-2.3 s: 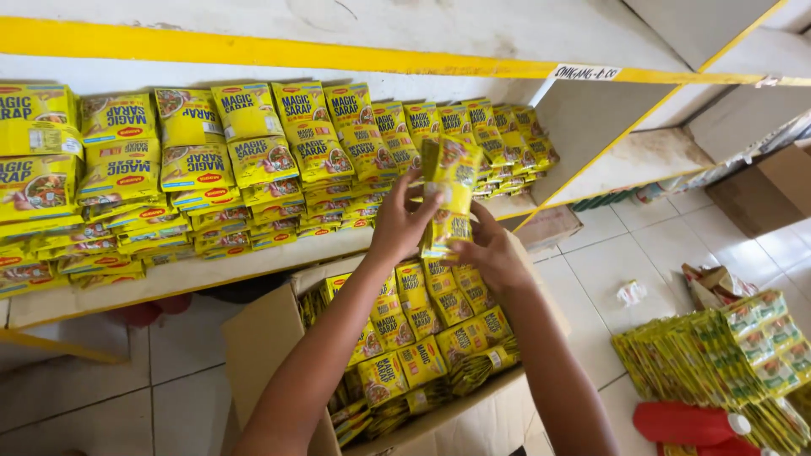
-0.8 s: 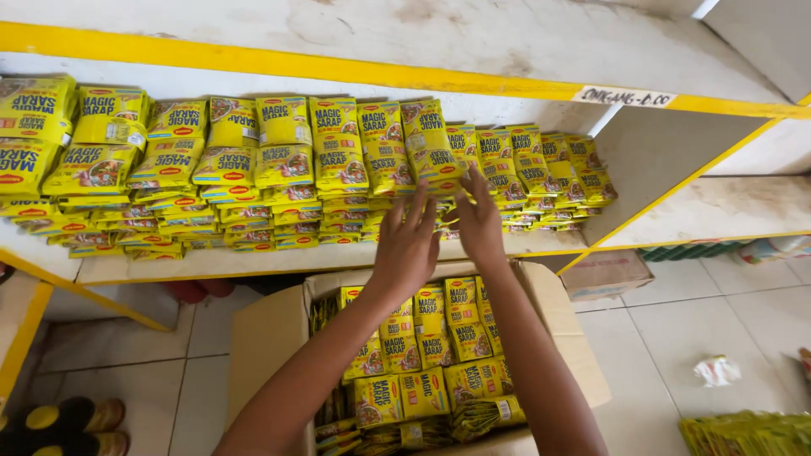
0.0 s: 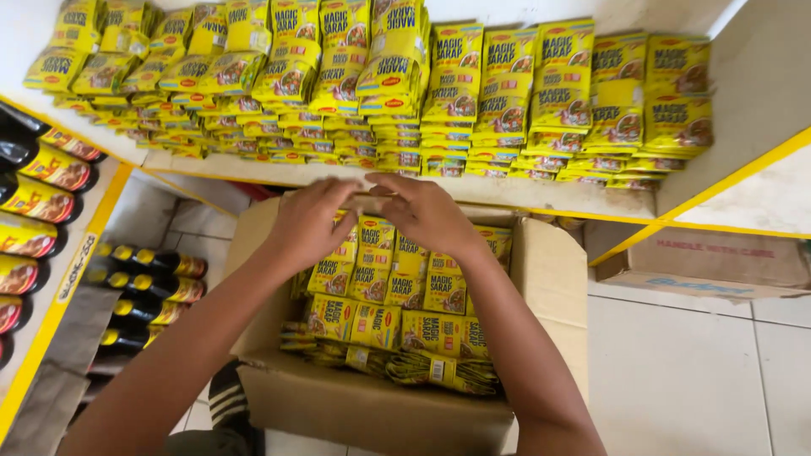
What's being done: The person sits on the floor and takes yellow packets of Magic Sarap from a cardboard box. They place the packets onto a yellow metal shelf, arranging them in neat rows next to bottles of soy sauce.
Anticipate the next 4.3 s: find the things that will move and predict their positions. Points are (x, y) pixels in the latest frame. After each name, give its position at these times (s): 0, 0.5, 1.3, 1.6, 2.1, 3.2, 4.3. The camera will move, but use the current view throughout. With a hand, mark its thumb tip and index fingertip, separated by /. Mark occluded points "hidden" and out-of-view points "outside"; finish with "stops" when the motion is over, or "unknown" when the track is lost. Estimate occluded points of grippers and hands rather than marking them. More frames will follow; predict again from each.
yellow Magic Sarap packet bundle: (444, 334) (451, 331) (415, 268) (438, 192) (474, 57) (485, 43) (470, 53)
left hand: (353, 216)/(356, 186) (399, 381)/(420, 340) (374, 230)/(395, 242) (412, 254)/(416, 206) (449, 112)/(433, 69) (461, 168)/(466, 115) (439, 214)/(444, 185)
right hand: (383, 205)/(371, 172) (413, 322)/(401, 291) (431, 282)/(429, 253) (455, 214)/(450, 183) (473, 137)/(508, 78) (487, 129)/(519, 78) (483, 170)/(508, 113)

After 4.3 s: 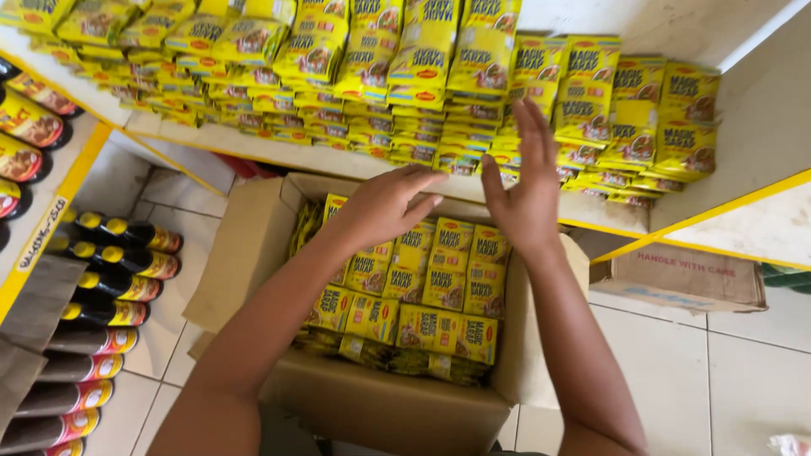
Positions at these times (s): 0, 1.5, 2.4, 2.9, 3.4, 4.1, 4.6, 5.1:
yellow Magic Sarap packet bundle: (446, 333) (444, 338) (463, 223) (529, 110) (560, 40) (568, 46) (569, 51) (567, 60)
left hand: (438, 197)/(445, 169) (419, 343)/(429, 309) (417, 233)/(429, 202) (500, 160)/(479, 130) (529, 144)/(513, 87) (530, 163)/(533, 106) (530, 165)/(529, 106) (393, 249)/(377, 239)
right hand: (488, 157)/(523, 100) (461, 353)/(456, 321) (527, 223)/(522, 187) (513, 183)/(563, 122) (572, 97)/(591, 57) (571, 105)/(593, 73) (570, 119)/(595, 82) (428, 246)/(421, 223)

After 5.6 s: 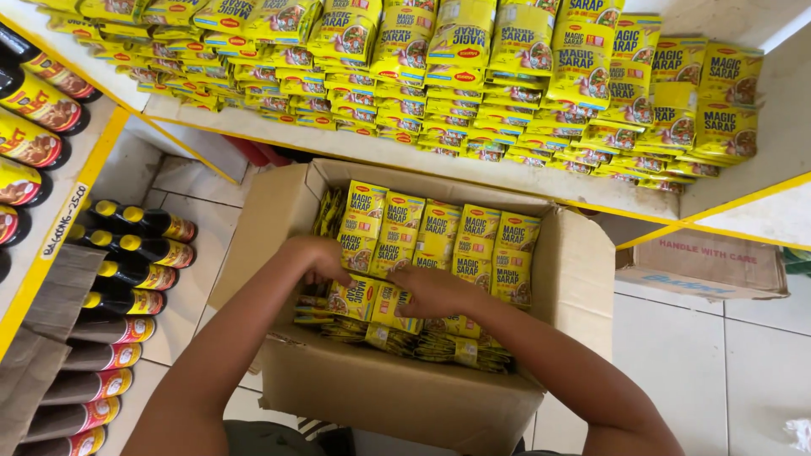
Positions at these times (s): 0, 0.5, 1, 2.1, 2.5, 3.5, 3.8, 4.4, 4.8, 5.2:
yellow Magic Sarap packet bundle: (375, 301) (374, 309) (393, 281) (521, 181) (719, 73) (729, 18) (723, 19) (699, 18) (662, 23) (662, 23)
left hand: (349, 289)/(329, 280) (355, 300)/(343, 291) (384, 230)/(363, 229) (469, 108)/(456, 100) (666, 66)/outside (675, 48)/(683, 1) (670, 44)/(666, 10) (670, 43)/(670, 5) (569, 187)/(573, 147) (361, 227)/(353, 210)
right hand: (398, 313)/(388, 279) (396, 319)/(391, 278) (409, 290)/(402, 266) (517, 224)/(513, 179) (631, 137)/(659, 97) (697, 76)/(728, 62) (695, 99)/(749, 71) (675, 111)/(746, 69) (702, 138)/(729, 109) (420, 237)/(414, 218)

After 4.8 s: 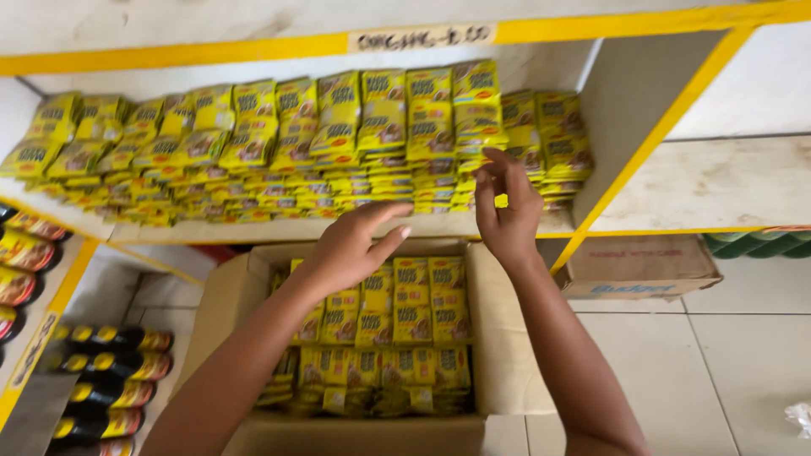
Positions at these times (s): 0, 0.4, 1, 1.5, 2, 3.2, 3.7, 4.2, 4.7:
yellow Magic Sarap packet bundle: (308, 307) (308, 307) (314, 314) (314, 313) (324, 281) (535, 106) (517, 105) (516, 105) (528, 107)
left hand: (408, 230)/(409, 202) (310, 311)/(303, 298) (309, 304)/(300, 305) (310, 302)/(300, 297) (308, 273)/(305, 264) (525, 137)/(521, 77) (525, 133)/(526, 101) (521, 138)/(521, 111) (511, 172)/(513, 137)
right hand: (486, 174)/(490, 153) (339, 302)/(334, 288) (326, 323)/(330, 305) (322, 325)/(324, 302) (331, 300)/(336, 259) (544, 149)/(567, 125) (535, 137)/(553, 118) (533, 146)/(555, 122) (537, 170)/(572, 132)

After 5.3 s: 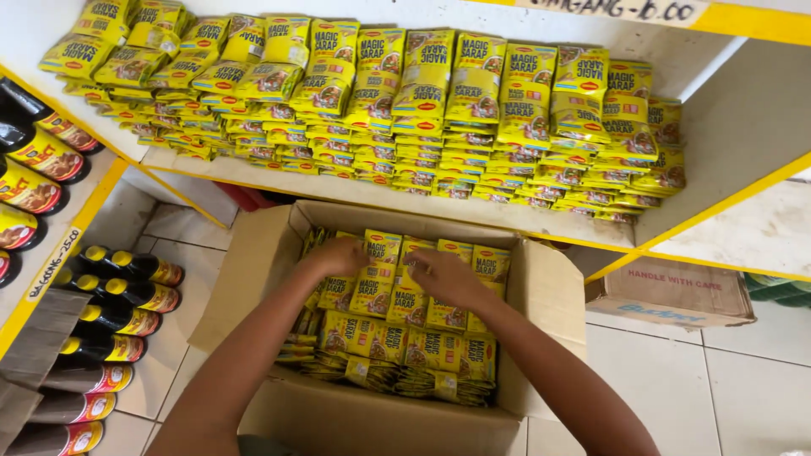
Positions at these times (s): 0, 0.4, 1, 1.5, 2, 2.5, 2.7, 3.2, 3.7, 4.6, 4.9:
yellow Magic Sarap packet bundle: (375, 274) (382, 271) (369, 258) (391, 206) (515, 137) (701, 95) (694, 97) (688, 99) (688, 106) stops
left hand: (374, 261)/(358, 265) (383, 265)/(377, 267) (363, 257)/(366, 237) (385, 210)/(384, 183) (515, 175)/(505, 115) (723, 142)/(720, 39) (712, 134)/(726, 49) (718, 114)/(729, 67) (734, 130)/(741, 81) (724, 130)/(714, 93) (727, 126)/(717, 90)
right hand: (411, 270)/(407, 259) (394, 293)/(394, 274) (384, 289)/(391, 257) (410, 262)/(422, 227) (544, 210)/(585, 172) (735, 174)/(775, 169) (732, 175)/(766, 169) (709, 184)/(773, 162) (676, 198)/(726, 179) (652, 194)/(723, 168) (649, 198)/(721, 169)

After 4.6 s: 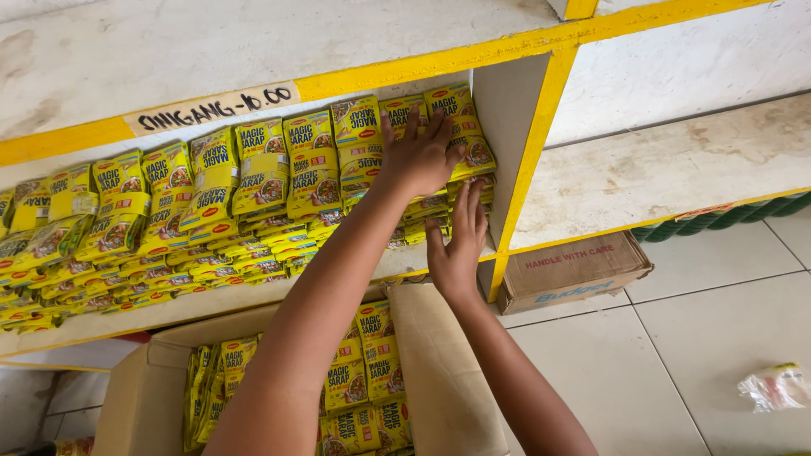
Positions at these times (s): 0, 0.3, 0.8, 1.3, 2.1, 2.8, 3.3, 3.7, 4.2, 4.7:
yellow Magic Sarap packet bundle: (461, 132) (462, 130) (472, 118) (472, 118) (472, 118) (472, 118) hidden hidden hidden hidden
yellow Magic Sarap packet bundle: (305, 369) (305, 369) (305, 369) (310, 368) (278, 356) (326, 198) (439, 114) (453, 112) (457, 109) (455, 103)
left hand: (461, 148)/(447, 119) (460, 145)/(446, 117) (332, 255)/(336, 243) (306, 365)/(304, 361) (273, 357)/(283, 361) (303, 233)/(286, 188) (423, 119)/(385, 74) (433, 110)/(420, 71) (435, 115)/(449, 75) (427, 105)/(437, 66)
right hand: (431, 223)/(466, 182) (432, 227)/(466, 183) (363, 268)/(359, 253) (303, 408)/(298, 372) (275, 413)/(250, 355) (351, 272)/(333, 239) (425, 197)/(449, 144) (436, 194)/(450, 141) (432, 196)/(453, 141) (422, 200)/(445, 143)

